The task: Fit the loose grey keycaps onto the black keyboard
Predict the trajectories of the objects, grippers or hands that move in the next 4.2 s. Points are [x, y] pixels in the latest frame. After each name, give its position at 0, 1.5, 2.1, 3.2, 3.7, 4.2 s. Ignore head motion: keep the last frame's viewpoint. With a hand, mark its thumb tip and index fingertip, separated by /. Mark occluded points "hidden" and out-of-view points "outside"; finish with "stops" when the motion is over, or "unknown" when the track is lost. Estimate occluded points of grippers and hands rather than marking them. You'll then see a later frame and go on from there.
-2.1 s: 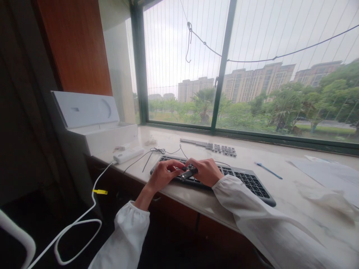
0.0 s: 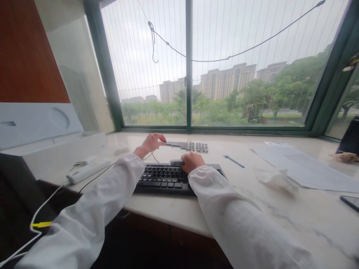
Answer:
dark grey keycap puller tool: [177, 162] [178, 162] [177, 162] [182, 152] [167, 147] [161, 149]
left hand: [166, 144]/[165, 142] [170, 146]/[171, 141] [169, 142]/[169, 137] [144, 174]/[149, 174] [142, 176]/[150, 175] [141, 176]/[151, 174]
right hand: [184, 164]/[184, 163] [184, 163]/[184, 162] [184, 162]/[184, 161] [180, 153]/[182, 157] [160, 142]/[161, 154] [152, 146]/[155, 158]

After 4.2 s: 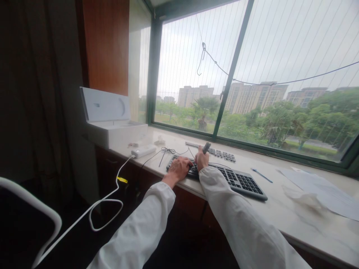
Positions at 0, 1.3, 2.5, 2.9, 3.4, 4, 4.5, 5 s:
dark grey keycap puller tool: [206, 149] [192, 155] [231, 161] [234, 161] [233, 161] [231, 161] [229, 163] [229, 164]
small dark grey keycap: hidden hidden hidden [191, 167] [186, 168] [204, 186] [204, 184] [215, 141]
right hand: [199, 144]/[199, 154] [185, 152]/[190, 162] [234, 163]/[234, 164] [236, 162]/[236, 165] [234, 163]/[235, 166] [234, 164]/[235, 167] stops

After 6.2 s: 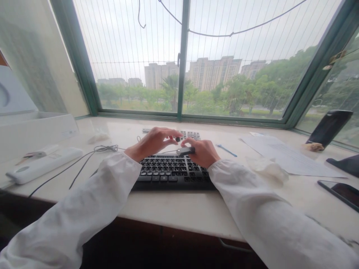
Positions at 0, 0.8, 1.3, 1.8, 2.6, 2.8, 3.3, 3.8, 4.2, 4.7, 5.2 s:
small dark grey keycap: [178, 139] [177, 146] [176, 148] [179, 144] [176, 139] [175, 141] [178, 144] [178, 143] [178, 144] [178, 141] [159, 131]
left hand: [180, 143]/[183, 137] [180, 148]/[177, 145] [180, 150]/[177, 146] [178, 146]/[181, 143] [176, 142]/[175, 139] [177, 143]/[175, 140] [178, 146]/[178, 143] [178, 145]/[178, 143] [179, 147]/[177, 144] [179, 144]/[180, 140] [160, 131]/[159, 130]

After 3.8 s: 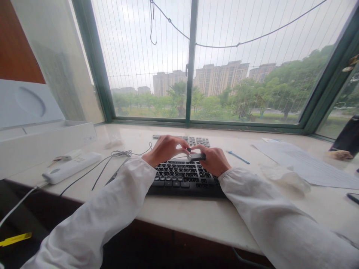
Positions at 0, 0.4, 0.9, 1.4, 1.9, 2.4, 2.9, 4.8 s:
small dark grey keycap: [189, 149] [189, 150] [189, 148] [170, 137] [164, 136] [166, 138] [166, 137] hidden
left hand: [190, 152]/[188, 150] [190, 153]/[188, 150] [190, 150]/[190, 147] [171, 138]/[170, 136] [164, 137]/[163, 137] [165, 140]/[166, 139] [165, 139]/[166, 136] [136, 177]/[145, 173]
right hand: [198, 157]/[192, 149] [197, 155]/[191, 149] [200, 155]/[193, 148] [205, 154]/[198, 148] [205, 154]/[200, 151] stops

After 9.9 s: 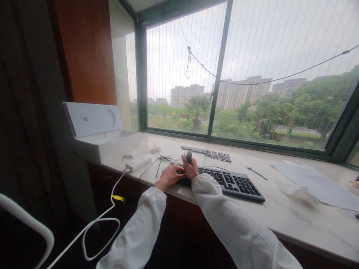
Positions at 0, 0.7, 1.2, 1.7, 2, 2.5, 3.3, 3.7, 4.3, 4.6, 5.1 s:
dark grey keycap puller tool: [189, 158] [188, 158] [187, 158] [186, 160] [187, 159] [185, 160] [185, 158] [181, 162] stops
right hand: [182, 156]/[185, 164] [182, 156]/[185, 164] [181, 157]/[185, 165] [180, 158]/[184, 166] [180, 158]/[185, 166] [179, 159]/[184, 167] [178, 157]/[182, 166] stops

